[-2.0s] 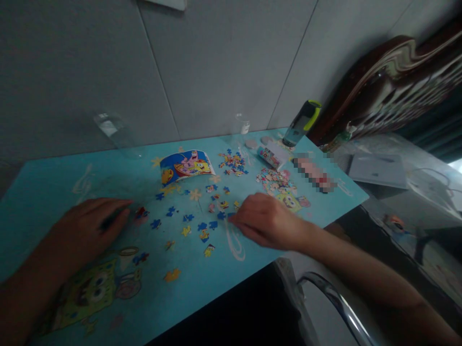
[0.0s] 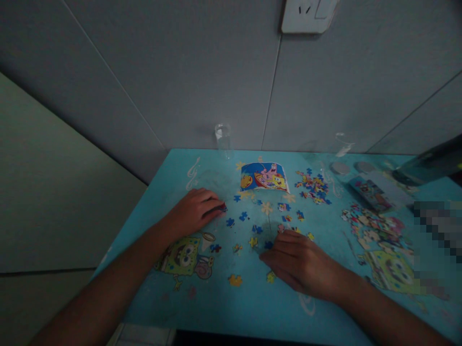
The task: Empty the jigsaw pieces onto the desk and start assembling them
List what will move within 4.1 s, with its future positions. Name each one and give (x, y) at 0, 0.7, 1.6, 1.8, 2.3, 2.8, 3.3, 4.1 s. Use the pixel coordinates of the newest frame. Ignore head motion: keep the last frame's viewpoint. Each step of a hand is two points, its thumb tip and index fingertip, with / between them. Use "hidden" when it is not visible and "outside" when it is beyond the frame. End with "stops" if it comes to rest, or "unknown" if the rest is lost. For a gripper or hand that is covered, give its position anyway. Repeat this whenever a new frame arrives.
left hand: (222, 214)/(226, 206) (221, 211)/(227, 206) (220, 208)/(224, 206) (219, 206)/(222, 205) (219, 207)/(223, 204) (214, 202)/(219, 197) (208, 199)/(213, 196) (218, 208)/(226, 202)
right hand: (271, 265)/(262, 262) (271, 264)/(263, 261) (272, 264)/(263, 261) (272, 264)/(264, 262) (272, 264)/(264, 262) (272, 263)/(264, 260) (289, 240)/(281, 234) (278, 255)/(269, 250)

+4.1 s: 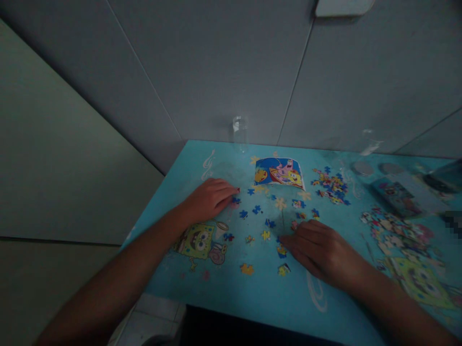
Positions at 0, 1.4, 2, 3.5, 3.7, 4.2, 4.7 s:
blue and red jigsaw piece: (228, 237) (228, 237) (228, 237) hidden hidden (232, 189) (232, 188)
left hand: (232, 199)/(240, 194) (212, 186)/(213, 184) (225, 242)/(222, 225) (233, 218)/(235, 217) (234, 202)/(238, 199) (230, 190)/(236, 187) (229, 188)/(235, 184)
right hand: (291, 250)/(282, 244) (287, 286)/(279, 288) (288, 276)/(283, 278) (288, 274)/(278, 271) stops

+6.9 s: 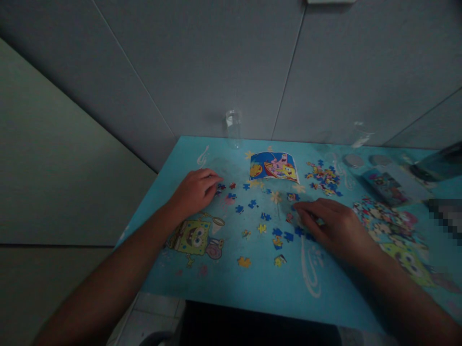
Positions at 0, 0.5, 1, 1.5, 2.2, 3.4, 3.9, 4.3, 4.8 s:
multicoloured jigsaw piece: (297, 198) (298, 199) (314, 188) (315, 186) hidden hidden hidden hidden hidden
yellow jigsaw piece with dark marking: (279, 260) (279, 260) (279, 260) (279, 260) (279, 260) (277, 258) (293, 207) (312, 192) (327, 180)
left hand: (215, 185)/(224, 181) (216, 187)/(224, 183) (217, 188)/(226, 185) (219, 189)/(227, 186) (219, 190)/(228, 187) (221, 191)/(230, 188) (221, 191)/(229, 188) (222, 192)/(231, 189) (231, 200)/(241, 196)
right hand: (304, 216)/(296, 209) (305, 212)/(298, 206) (321, 201)/(315, 194) (322, 197)/(317, 192) (306, 211)/(299, 209) (283, 261)/(277, 263) (298, 211)/(288, 201) (316, 198)/(310, 187) (333, 182)/(328, 180)

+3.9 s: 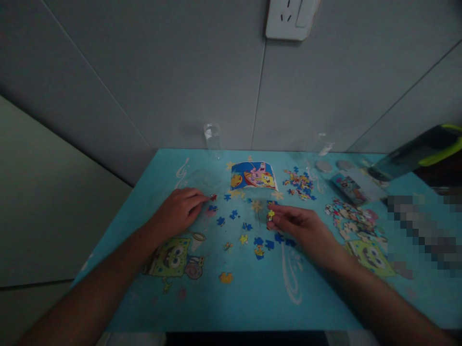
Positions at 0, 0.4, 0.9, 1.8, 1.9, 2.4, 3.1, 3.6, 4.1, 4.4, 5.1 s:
yellow jigsaw piece with dark marking: (271, 214) (287, 198) (300, 187) (296, 189) (298, 188) (301, 202) (295, 209) (291, 220) (290, 221) (290, 228) (296, 232)
left hand: (202, 204)/(210, 199) (202, 204)/(212, 200) (211, 212)/(222, 207) (280, 264)/(295, 257) (279, 266)/(292, 257) (280, 266)/(293, 254) (280, 262)/(287, 243) (276, 249)/(286, 231) (277, 252)/(286, 234) (276, 249)/(286, 233) (284, 271)/(295, 248)
right hand: (274, 219)/(267, 209) (290, 204)/(285, 194) (304, 188)/(301, 186) (301, 190)/(298, 188) (302, 191)/(299, 187) (307, 205)/(302, 202) (300, 209)/(297, 210) (295, 218)/(292, 219) (295, 222)/(292, 222) (294, 229)/(291, 228) (302, 239)/(295, 230)

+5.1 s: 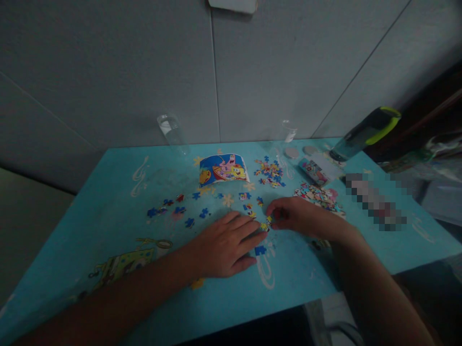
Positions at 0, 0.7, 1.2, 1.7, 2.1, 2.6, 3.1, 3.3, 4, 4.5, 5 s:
left hand: (257, 261)/(267, 236) (253, 251)/(266, 233) stops
right hand: (274, 226)/(267, 219) (271, 222)/(261, 222) (269, 221)/(259, 223) (270, 220)/(260, 218) (270, 222)/(257, 220) (271, 216)/(266, 217) (272, 216)/(267, 217) (273, 216)/(272, 215) (266, 221)/(267, 224) (266, 220)/(268, 223) (268, 216)/(268, 219)

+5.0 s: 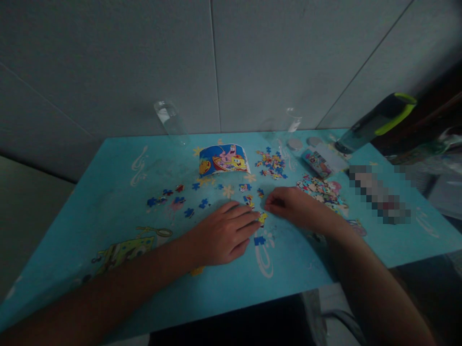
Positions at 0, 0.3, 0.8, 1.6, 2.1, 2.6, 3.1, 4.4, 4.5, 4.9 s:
right hand: (269, 208)/(269, 210) (273, 208)/(271, 210) (271, 214)/(267, 214) (269, 213)/(265, 215) (268, 215)/(264, 214) (268, 215)/(263, 216) (268, 215)/(266, 216) (266, 218)/(262, 217) stops

